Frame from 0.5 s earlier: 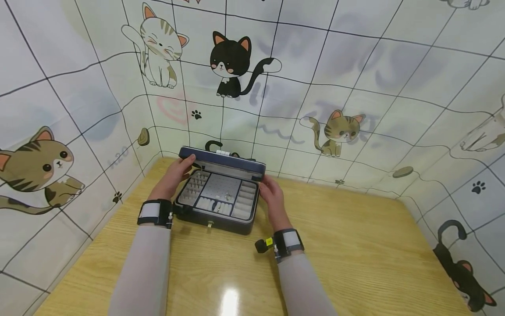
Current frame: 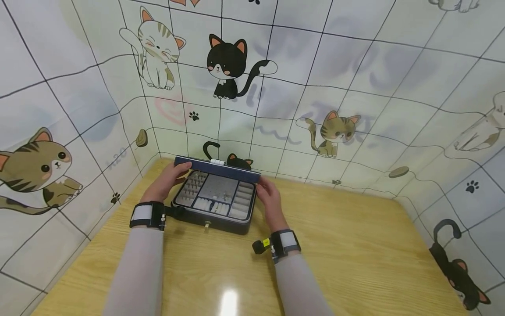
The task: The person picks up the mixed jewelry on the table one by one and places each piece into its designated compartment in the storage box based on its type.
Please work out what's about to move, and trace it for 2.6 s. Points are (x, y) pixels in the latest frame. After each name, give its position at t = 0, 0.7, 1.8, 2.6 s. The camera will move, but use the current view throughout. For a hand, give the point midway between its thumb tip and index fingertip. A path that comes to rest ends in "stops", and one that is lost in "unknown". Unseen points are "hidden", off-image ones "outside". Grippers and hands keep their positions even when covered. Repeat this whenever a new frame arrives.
left hand: (195, 164) (193, 174) (191, 178) (190, 186)
right hand: (261, 181) (260, 185) (258, 190) (255, 197)

